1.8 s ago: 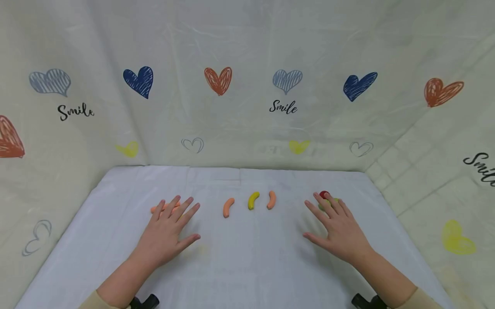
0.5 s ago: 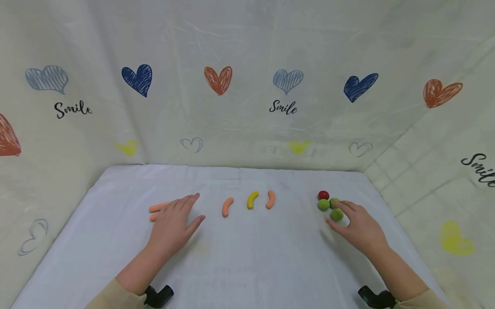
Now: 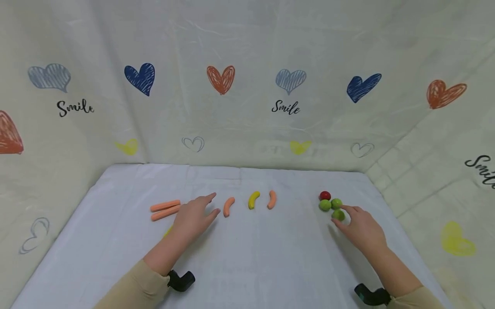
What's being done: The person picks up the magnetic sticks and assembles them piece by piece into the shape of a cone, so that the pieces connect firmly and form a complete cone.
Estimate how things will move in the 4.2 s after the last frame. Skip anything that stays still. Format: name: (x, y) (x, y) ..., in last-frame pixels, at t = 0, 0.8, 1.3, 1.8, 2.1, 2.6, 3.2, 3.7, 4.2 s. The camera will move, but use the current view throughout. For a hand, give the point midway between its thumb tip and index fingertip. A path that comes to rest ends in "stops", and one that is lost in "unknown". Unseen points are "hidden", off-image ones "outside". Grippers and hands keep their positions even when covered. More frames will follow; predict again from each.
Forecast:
curved peach magnetic stick: (227, 206) (228, 205) (229, 204) (227, 205) (225, 211) (220, 218) (222, 224) (224, 228) (226, 229)
green magnetic ball: (338, 215) (339, 215) (338, 215) (337, 216) (329, 214) (302, 213) (268, 219) (249, 223) (244, 225)
left hand: (224, 203) (234, 201) (237, 204) (236, 205) (235, 211) (233, 217) (236, 222) (237, 226) (239, 228)
right hand: (345, 217) (345, 216) (347, 216) (344, 216) (336, 216) (308, 216) (274, 221) (255, 225) (250, 227)

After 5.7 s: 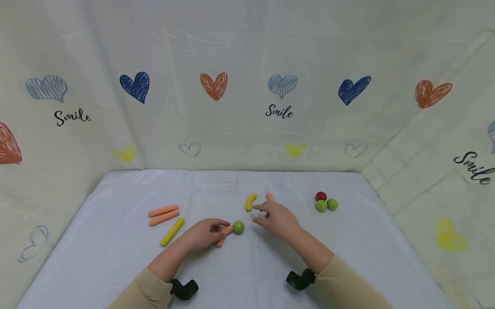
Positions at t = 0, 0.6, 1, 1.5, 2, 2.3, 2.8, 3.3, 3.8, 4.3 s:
curved peach magnetic stick: (270, 199) (270, 199) (269, 201) (270, 200) (269, 202) (266, 205) (258, 219) (255, 225) stops
right hand: (259, 216) (280, 203) (276, 199) (275, 199) (276, 203) (273, 206) (264, 220) (260, 224) (256, 228) (254, 227)

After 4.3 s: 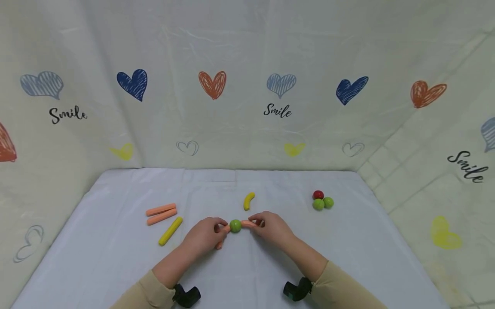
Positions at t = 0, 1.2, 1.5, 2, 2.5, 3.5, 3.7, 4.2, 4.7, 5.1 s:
curved peach magnetic stick: (222, 236) (223, 242) (224, 247) (231, 256) stops
curved peach magnetic stick: (251, 225) (251, 224) (246, 223) (241, 224) stops
green magnetic ball: (235, 226) (234, 226) (231, 229) (229, 234) stops
left hand: (234, 231) (245, 228) (242, 229) (241, 233) (240, 233) (240, 221) (243, 221) (245, 224) stops
right hand: (253, 225) (257, 227) (253, 226) (248, 224) (245, 223) (266, 213) (280, 208) (313, 205) (323, 204) (323, 205)

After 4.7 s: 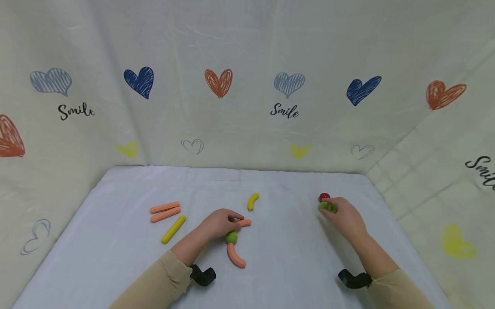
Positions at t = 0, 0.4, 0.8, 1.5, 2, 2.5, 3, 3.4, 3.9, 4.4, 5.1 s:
curved peach magnetic stick: (234, 257) (234, 257) (234, 257) (234, 257) (234, 257) (234, 257) (234, 257) (234, 257) (237, 261) (250, 260) (251, 259)
green magnetic ball: (324, 206) (323, 206) (322, 206) (308, 211) (277, 219) (259, 223) (256, 223) (256, 223) (255, 223) (246, 219) (244, 218)
right hand: (329, 207) (330, 208) (329, 208) (314, 212) (283, 219) (263, 223) (260, 222) (263, 223) (263, 224) (254, 218) (258, 211)

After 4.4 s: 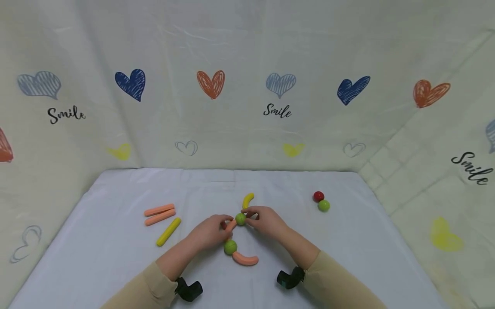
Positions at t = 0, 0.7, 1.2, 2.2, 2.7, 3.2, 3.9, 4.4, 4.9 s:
curved yellow magnetic stick: (247, 200) (247, 200) (248, 202) (247, 203) (251, 206) (255, 213) stops
left hand: (239, 228) (238, 229) (238, 229) (238, 229) (238, 229) (239, 229) (238, 228) (245, 218) (252, 219)
right hand: (249, 219) (253, 211) (256, 201) (254, 204) (256, 209) (260, 216) (258, 215) (261, 217) (264, 217)

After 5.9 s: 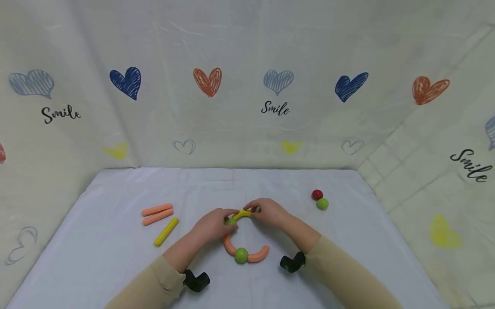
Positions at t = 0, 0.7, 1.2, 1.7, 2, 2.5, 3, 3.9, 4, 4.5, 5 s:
green magnetic ball: (323, 203) (323, 203) (323, 203) (323, 203) (323, 203) (323, 204) (323, 204) (306, 209) (302, 209) (284, 211) (266, 213)
right hand: (254, 214) (250, 214) (269, 208) (308, 201) (327, 201) (329, 202) (329, 206) (312, 210) (308, 210) (290, 213) (271, 215)

